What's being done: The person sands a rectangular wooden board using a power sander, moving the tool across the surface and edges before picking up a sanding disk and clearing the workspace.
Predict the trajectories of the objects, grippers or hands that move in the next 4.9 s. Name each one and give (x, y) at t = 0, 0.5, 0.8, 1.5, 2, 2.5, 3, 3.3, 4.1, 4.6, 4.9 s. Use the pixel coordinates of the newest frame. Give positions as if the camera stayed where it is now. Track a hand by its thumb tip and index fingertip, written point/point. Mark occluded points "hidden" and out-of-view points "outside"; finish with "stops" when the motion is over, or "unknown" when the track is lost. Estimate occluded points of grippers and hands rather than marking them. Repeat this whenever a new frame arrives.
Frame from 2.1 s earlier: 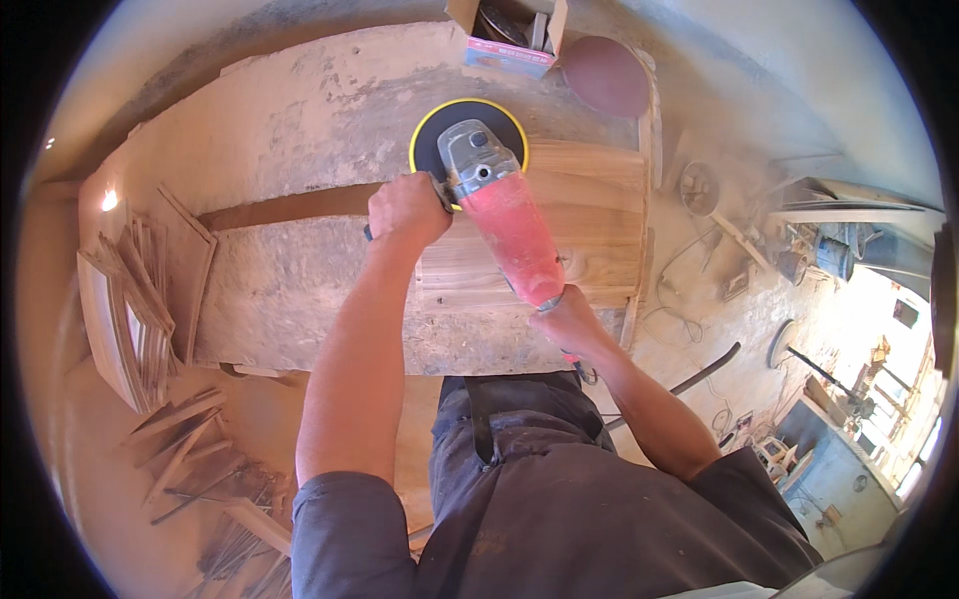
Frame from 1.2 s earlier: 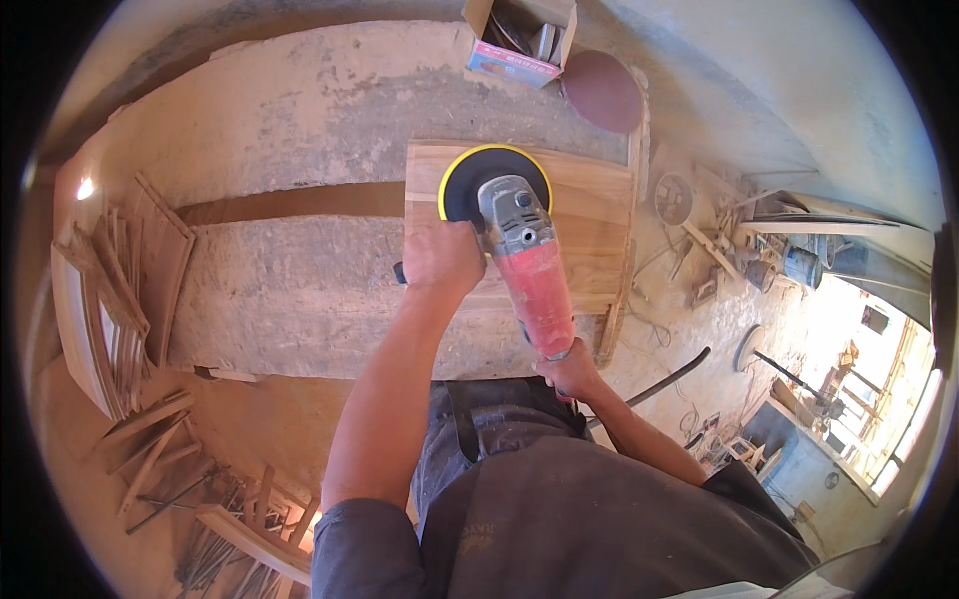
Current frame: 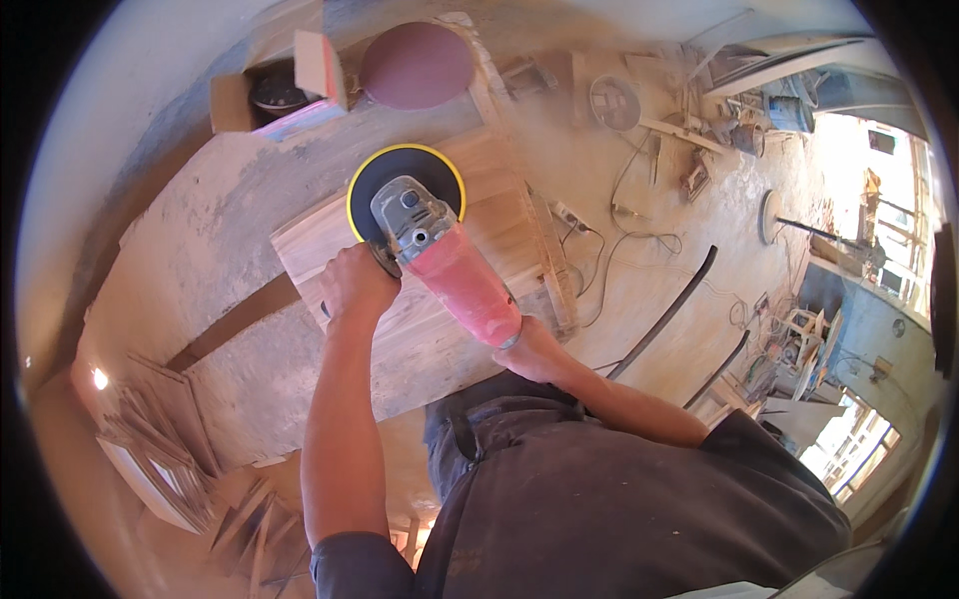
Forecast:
red power sander with yellow-rimmed disc: (436, 252) (539, 207) (522, 217) (365, 270) (473, 229) (485, 218) (424, 237) (424, 230) (353, 242) (369, 309) (386, 346)
left hand: (384, 271)/(374, 268) (483, 211)/(469, 207) (465, 226)/(451, 223) (325, 298)/(315, 293) (413, 246)/(403, 241) (421, 237)/(413, 229) (359, 257)/(356, 253) (355, 246)/(355, 241) (305, 275)/(300, 270) (335, 346)/(330, 342) (364, 376)/(358, 374)
right hand: (500, 347)/(494, 334) (556, 329)/(560, 326) (549, 334)/(555, 329) (453, 355)/(454, 348) (514, 345)/(523, 341) (521, 337)/(532, 339) (474, 350)/(486, 353) (473, 347)/(484, 349) (438, 347)/(451, 344) (467, 384)/(473, 377) (491, 393)/(485, 378)

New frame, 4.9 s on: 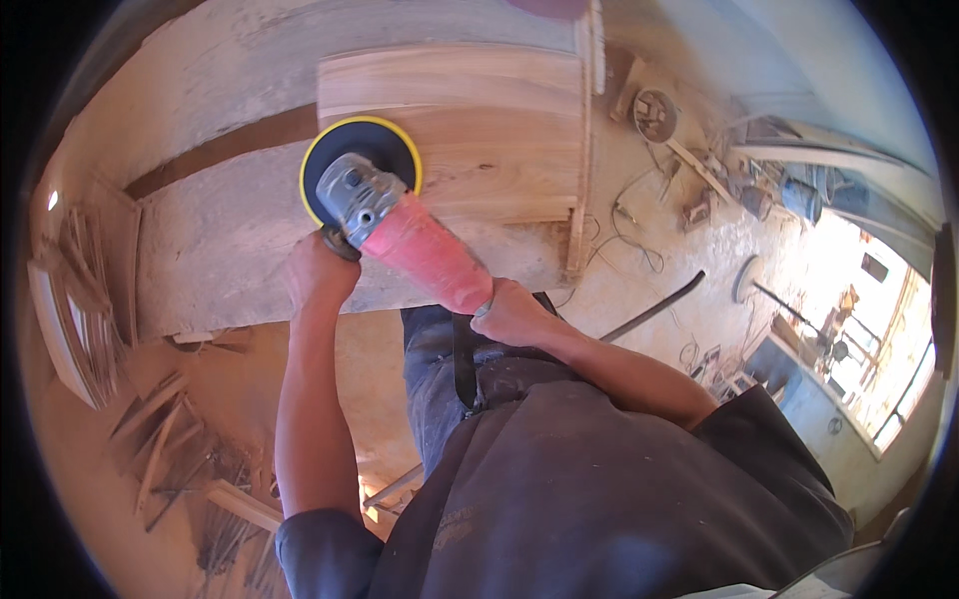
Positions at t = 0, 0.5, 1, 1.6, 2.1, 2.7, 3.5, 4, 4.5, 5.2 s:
red power sander with yellow-rimmed disc: (385, 225) (493, 227) (582, 232) (386, 237) (529, 249) (397, 262) (476, 282) (586, 259) (465, 251) (541, 248)
left hand: (347, 250)/(339, 247) (448, 237)/(435, 229) (532, 229)/(523, 223) (349, 259)/(341, 250) (477, 247)/(467, 244) (369, 288)/(360, 278) (456, 293)/(441, 285) (537, 251)/(528, 244) (408, 260)/(400, 251) (486, 247)/(479, 243)
right hand: (481, 315)/(474, 299) (542, 327)/(539, 313) (579, 337)/(581, 329) (469, 338)/(466, 322) (545, 353)/(546, 342) (493, 353)/(491, 334) (531, 370)/(532, 354) (573, 357)/(575, 349) (504, 348)/(504, 330) (546, 355)/(549, 346)

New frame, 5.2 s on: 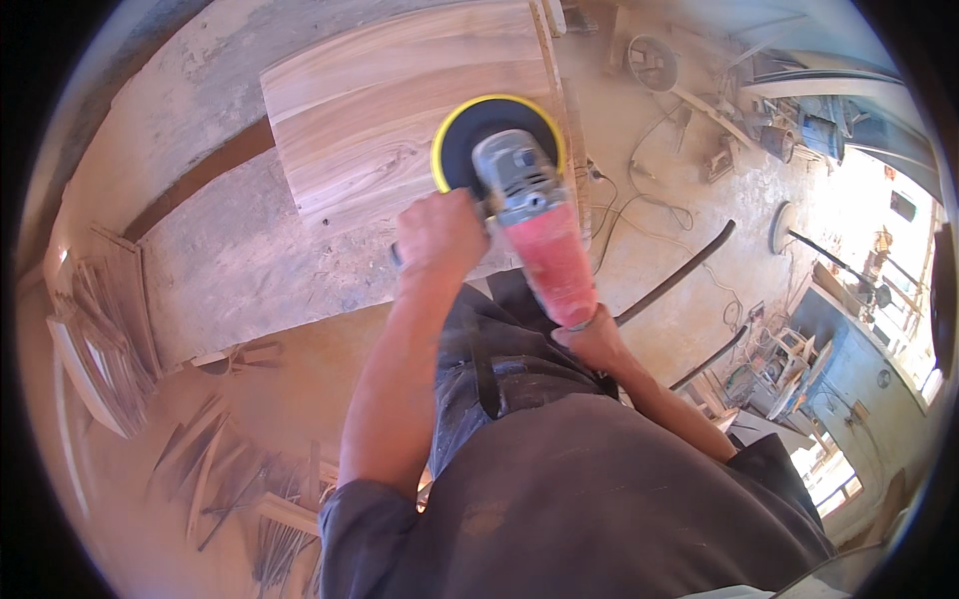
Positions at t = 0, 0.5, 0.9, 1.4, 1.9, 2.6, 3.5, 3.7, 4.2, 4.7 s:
red power sander with yellow-rimmed disc: (532, 213) (550, 218) (384, 254) (542, 258) (473, 258) (518, 211) (490, 183) (553, 169) (563, 176) (428, 177)
left hand: (464, 221)/(459, 219) (480, 229)/(476, 226) (354, 284)/(344, 280) (471, 272)/(463, 271) (439, 278)/(425, 275) (454, 234)/(444, 228) (423, 198)/(414, 196) (486, 168)/(476, 165) (489, 173)/(482, 169) (381, 195)/(373, 186)
right hand: (559, 332)/(564, 321) (572, 332)/(577, 324) (483, 340)/(486, 316) (562, 360)/(567, 344) (543, 353)/(542, 336) (557, 329)/(559, 312) (534, 309)/(539, 293) (568, 297)/(575, 293) (566, 302)/(572, 301) (502, 295)/(506, 277)

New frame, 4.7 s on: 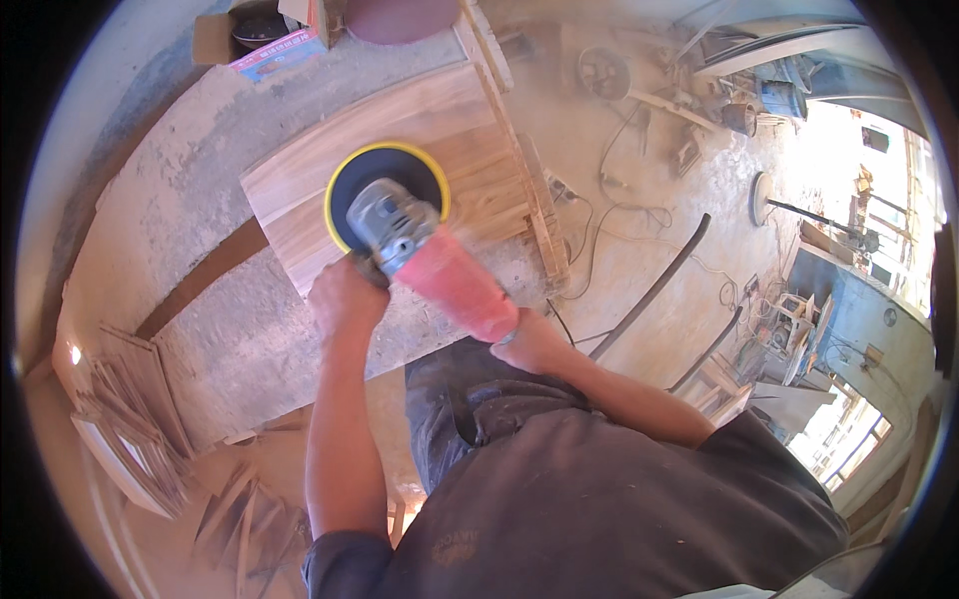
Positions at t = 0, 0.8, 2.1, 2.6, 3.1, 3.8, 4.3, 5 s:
red power sander with yellow-rimmed disc: (414, 252) (429, 231) (428, 245) (354, 214) (418, 193) (409, 190) (524, 145) (337, 188)
left hand: (376, 278)/(366, 270) (394, 250)/(384, 244) (361, 283)/(357, 280) (304, 252)/(299, 252) (371, 215)/(360, 209) (380, 211)/(368, 202) (458, 149)/(448, 149) (293, 227)/(284, 223)
right hand: (499, 343)/(500, 325) (516, 324)/(516, 305) (494, 340)/(497, 311) (448, 308)/(451, 282) (504, 290)/(502, 278) (513, 277)/(502, 264) (549, 273)/(554, 265) (431, 287)/(432, 271)

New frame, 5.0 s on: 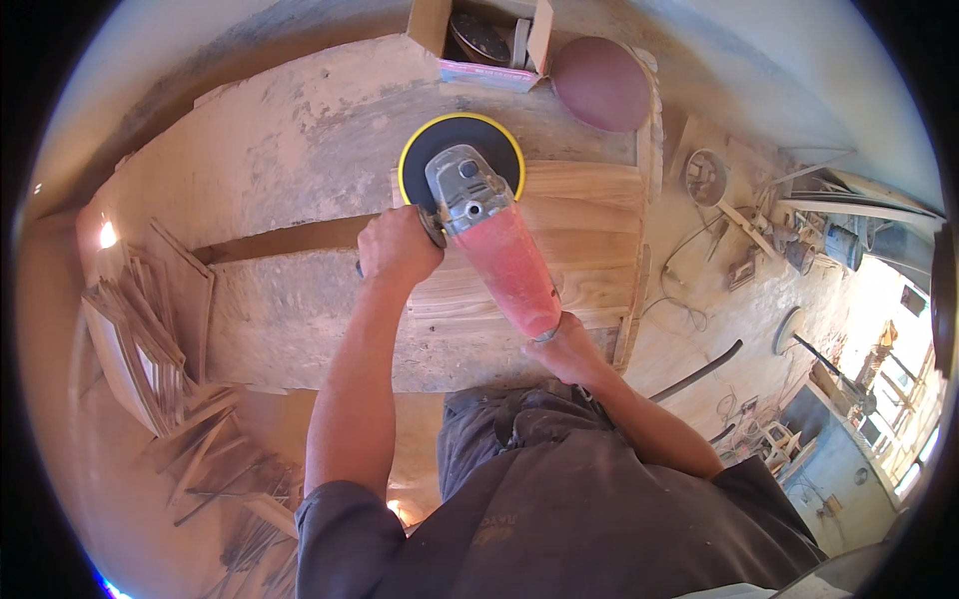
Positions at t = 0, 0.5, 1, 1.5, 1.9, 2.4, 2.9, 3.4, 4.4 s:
red power sander with yellow-rimmed disc: (484, 225) (517, 225) (506, 232) (505, 277) (474, 260) (499, 334) (629, 317) (541, 316) (643, 270)
left hand: (431, 243)/(420, 233) (454, 234)/(446, 226) (439, 241)/(434, 233) (436, 278)/(429, 271) (415, 279)/(406, 270) (471, 351)/(461, 341) (583, 316)/(575, 308) (514, 327)/(507, 312) (597, 252)/(587, 242)
right hand: (530, 345)/(532, 329) (530, 354)/(545, 359) (522, 361)/(535, 365) (524, 384)/(535, 373) (513, 374)/(526, 369) (562, 412)/(557, 395) (615, 409)/(616, 400) (572, 406)/(573, 390) (605, 374)/(607, 362)

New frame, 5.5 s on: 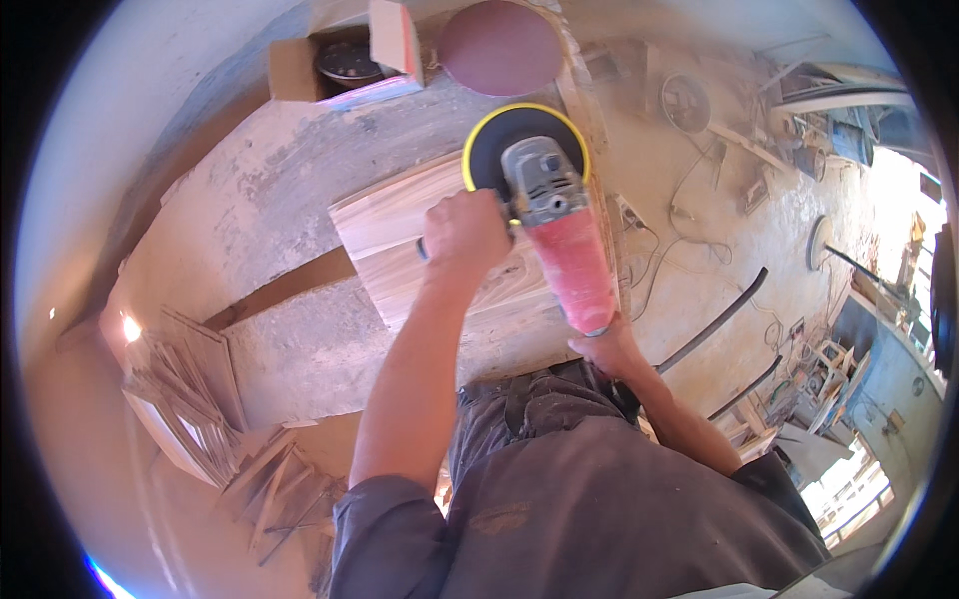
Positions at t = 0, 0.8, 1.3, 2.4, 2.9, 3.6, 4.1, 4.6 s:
red power sander with yellow-rimmed disc: (556, 222) (458, 217) (497, 259) (586, 281) (392, 323) (371, 454) (381, 448) (381, 445)
rectangular wooden board: (462, 237) (462, 237) (462, 237) (462, 237) (462, 237) (472, 224) (481, 293) (430, 365)
left hand: (493, 230)/(479, 221) (393, 239)/(388, 232) (427, 271)/(421, 269) (530, 285)/(519, 277) (369, 355)/(361, 352) (382, 494)/(379, 492) (392, 490)/(391, 487) (392, 486)/(391, 484)
right hand: (572, 339)/(577, 324) (503, 342)/(517, 342) (529, 367)/(538, 355) (587, 382)/(590, 373) (494, 391)/(497, 371) (456, 203)/(456, 139) (477, 263)/(481, 211) (437, 376)/(427, 355)

